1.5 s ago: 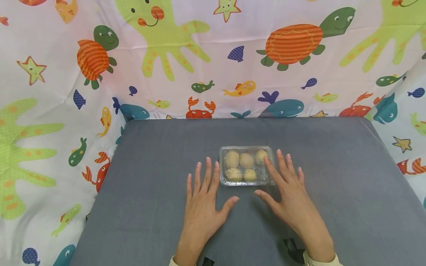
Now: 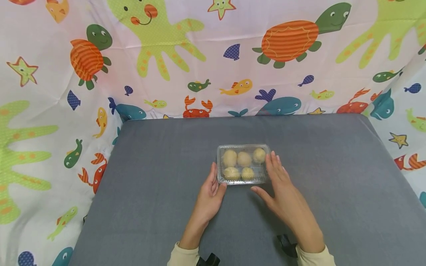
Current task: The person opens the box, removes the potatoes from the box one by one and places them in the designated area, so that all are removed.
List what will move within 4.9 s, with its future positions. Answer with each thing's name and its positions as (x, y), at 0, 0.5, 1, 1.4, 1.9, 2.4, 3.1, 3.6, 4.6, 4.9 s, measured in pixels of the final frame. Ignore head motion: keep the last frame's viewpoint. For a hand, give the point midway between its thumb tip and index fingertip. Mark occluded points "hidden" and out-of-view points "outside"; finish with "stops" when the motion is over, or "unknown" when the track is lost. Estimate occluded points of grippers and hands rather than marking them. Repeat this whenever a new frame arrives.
right hand: (261, 172) (258, 168) (258, 169) (258, 169) (258, 169) (258, 168) (258, 163) (263, 154) (266, 139) (267, 134)

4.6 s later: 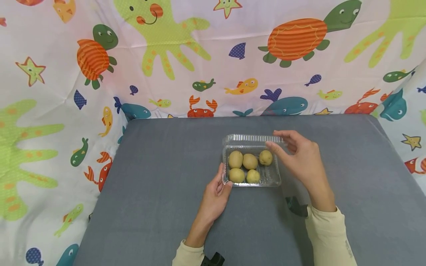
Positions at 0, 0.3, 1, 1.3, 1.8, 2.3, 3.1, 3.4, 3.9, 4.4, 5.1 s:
right hand: (272, 139) (273, 135) (277, 127) (276, 125) (274, 124) (272, 128) (272, 129) (270, 130) stops

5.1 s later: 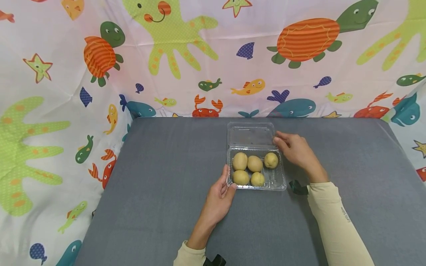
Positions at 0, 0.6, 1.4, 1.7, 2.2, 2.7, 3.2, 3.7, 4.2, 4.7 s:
right hand: (276, 135) (279, 134) (271, 148) (271, 155) (270, 160) (270, 162) stops

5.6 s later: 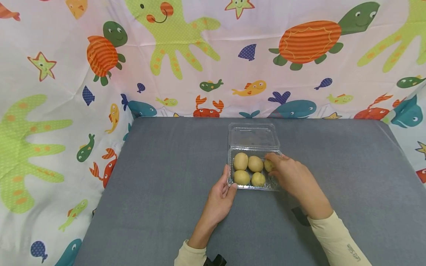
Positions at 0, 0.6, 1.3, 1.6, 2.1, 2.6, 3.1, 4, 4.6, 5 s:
small potato with dark spots: (270, 164) (271, 161) (274, 157) (279, 155) (289, 149) (294, 147) (294, 147) (293, 150) stops
right hand: (269, 165) (270, 162) (273, 157) (278, 154) (288, 149) (292, 146) (292, 146) (291, 148) stops

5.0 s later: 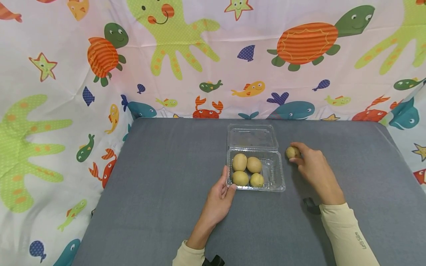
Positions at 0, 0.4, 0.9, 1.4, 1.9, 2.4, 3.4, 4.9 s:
right hand: (291, 151) (291, 153) (289, 154) (288, 153) (287, 150) (280, 151) (264, 168) (255, 179)

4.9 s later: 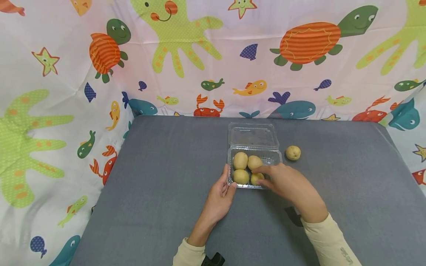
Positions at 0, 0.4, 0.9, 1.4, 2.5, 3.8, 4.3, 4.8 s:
small yellow potato: (257, 179) (256, 178) (256, 178) (258, 177) (265, 171) (279, 161) (292, 156) (303, 152)
right hand: (256, 178) (255, 177) (255, 178) (256, 177) (264, 171) (279, 161) (290, 155) (302, 150)

